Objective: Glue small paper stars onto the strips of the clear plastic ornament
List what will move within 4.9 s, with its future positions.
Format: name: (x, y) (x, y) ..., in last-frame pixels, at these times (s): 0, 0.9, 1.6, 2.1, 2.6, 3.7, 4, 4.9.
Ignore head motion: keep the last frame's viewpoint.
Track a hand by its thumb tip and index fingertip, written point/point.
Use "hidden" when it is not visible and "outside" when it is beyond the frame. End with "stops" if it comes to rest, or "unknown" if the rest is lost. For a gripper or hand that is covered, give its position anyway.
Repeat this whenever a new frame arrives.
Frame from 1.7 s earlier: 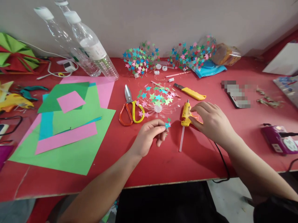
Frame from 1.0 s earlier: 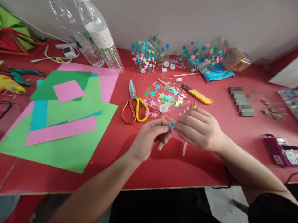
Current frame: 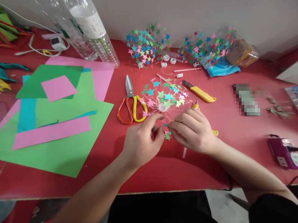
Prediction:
small blue paper star: (166, 125) (165, 122) (163, 120) (161, 118) (163, 118) (163, 119) (164, 120) hidden
left hand: (159, 127)/(164, 119) (163, 124)/(165, 123) (163, 121)/(162, 121) (161, 118)/(160, 122) (165, 119)/(162, 121) (164, 118)/(161, 121) (163, 118)/(161, 123) (165, 125)/(167, 125)
right hand: (172, 126)/(171, 128) (172, 121)/(171, 125) (173, 123)/(171, 122) (174, 124)/(172, 126) (174, 125)/(172, 127) (174, 125)/(172, 127) (173, 125)/(172, 127) (171, 121)/(171, 122)

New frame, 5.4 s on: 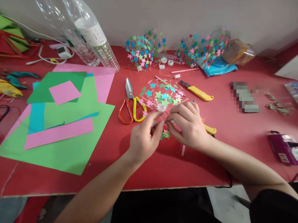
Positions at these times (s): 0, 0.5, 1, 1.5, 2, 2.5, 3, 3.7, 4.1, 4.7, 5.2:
yellow hot glue gun: (210, 129) (210, 129) (210, 129) (210, 129) (210, 129) (210, 129) (210, 129) (204, 117) (207, 149) (201, 147) (201, 146)
small light green paper star: hidden hidden hidden (171, 132) (176, 135) (177, 135) (176, 133) (172, 133) (166, 126) stops
left hand: (162, 122)/(163, 116) (152, 118)/(150, 115) (172, 135)/(169, 140) (173, 134)/(167, 144) (178, 136)/(175, 143) (176, 135)/(176, 141) (174, 136)/(172, 142) (169, 134)/(169, 141) (164, 129)/(164, 135) (164, 127)/(164, 134) unknown
right hand: (169, 120)/(168, 122) (176, 119)/(169, 118) (171, 136)/(175, 140) (177, 136)/(180, 139) (181, 140)/(181, 143) (183, 137)/(181, 137) (199, 123)/(197, 116) (201, 125)/(205, 120) (200, 161)/(196, 152) (193, 155)/(198, 153) (193, 154)/(199, 154)

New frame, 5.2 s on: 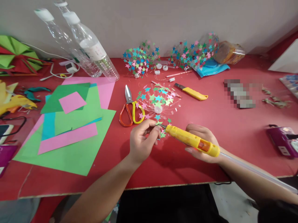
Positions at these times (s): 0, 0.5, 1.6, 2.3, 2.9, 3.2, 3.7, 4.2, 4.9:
yellow hot glue gun: (192, 141) (192, 140) (198, 141) (187, 119) (185, 110) stops
small light green paper star: (159, 123) (159, 123) (163, 128) (170, 132) (168, 129) (167, 125) (164, 126) (167, 125) (166, 122)
right hand: (185, 148)/(192, 149) (184, 147)/(192, 148) (188, 143)/(193, 142) (188, 127)/(187, 122) (175, 131)/(172, 132) (175, 126)/(178, 129) (172, 125)/(175, 129) (172, 125)/(175, 128) (170, 121)/(170, 122)

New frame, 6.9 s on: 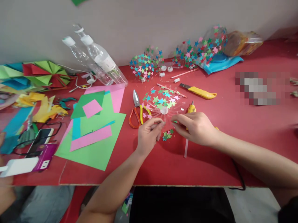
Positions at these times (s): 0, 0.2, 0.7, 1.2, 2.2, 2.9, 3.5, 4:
left hand: (165, 122)/(164, 124) (165, 121)/(164, 124) (167, 122)/(164, 125) (167, 126)/(168, 126) (162, 125)/(158, 123) (165, 131)/(163, 141) (173, 131)/(170, 138) (177, 131)/(175, 139)
right hand: (175, 123)/(174, 123) (175, 123)/(174, 123) (174, 125)/(173, 125) (172, 125)/(172, 123) (174, 126)/(172, 125) (191, 119)/(192, 120) (178, 126)/(180, 130) (181, 135)/(180, 138)

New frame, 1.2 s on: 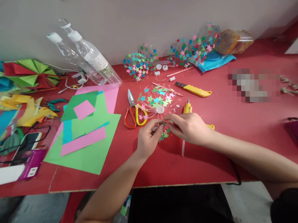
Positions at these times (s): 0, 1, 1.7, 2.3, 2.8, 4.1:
yellow hot glue gun: (188, 109) (188, 109) (188, 109) (188, 109) (188, 109) (202, 130)
small pink paper star: hidden hidden hidden hidden (172, 132) (156, 125)
left hand: (163, 126)/(164, 126) (157, 125)/(154, 123) (161, 130)/(159, 141) (170, 130)/(167, 137) (173, 130)/(171, 138) (153, 126)/(156, 131)
right hand: (168, 125)/(168, 122) (170, 125)/(168, 124) (187, 117)/(188, 118) (174, 125)/(177, 129) (177, 134)/(177, 137) (189, 135)/(192, 131)

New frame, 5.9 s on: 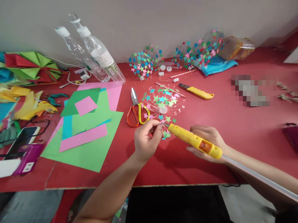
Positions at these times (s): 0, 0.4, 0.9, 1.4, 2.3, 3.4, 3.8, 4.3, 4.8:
yellow hot glue gun: (195, 141) (195, 141) (195, 140) (215, 127) (190, 107) stops
small pink paper star: (162, 123) (162, 123) (162, 123) (172, 131) (177, 136) (178, 123) (171, 126) (172, 125) (171, 123)
left hand: (160, 125)/(162, 131) (161, 125)/(162, 131) (160, 125)/(162, 131) (168, 134)/(171, 138) (176, 136)/(175, 141) (174, 128)/(175, 119) (172, 129)/(174, 123) (173, 129)/(176, 124) (172, 124)/(174, 124)
right hand: (187, 147)/(196, 147) (187, 147)/(195, 146) (187, 147)/(195, 146) (198, 130)/(203, 128) (183, 140)/(181, 139) (182, 125)/(182, 125) (178, 126)/(178, 126) (178, 123)/(177, 124) (176, 124)/(175, 124)

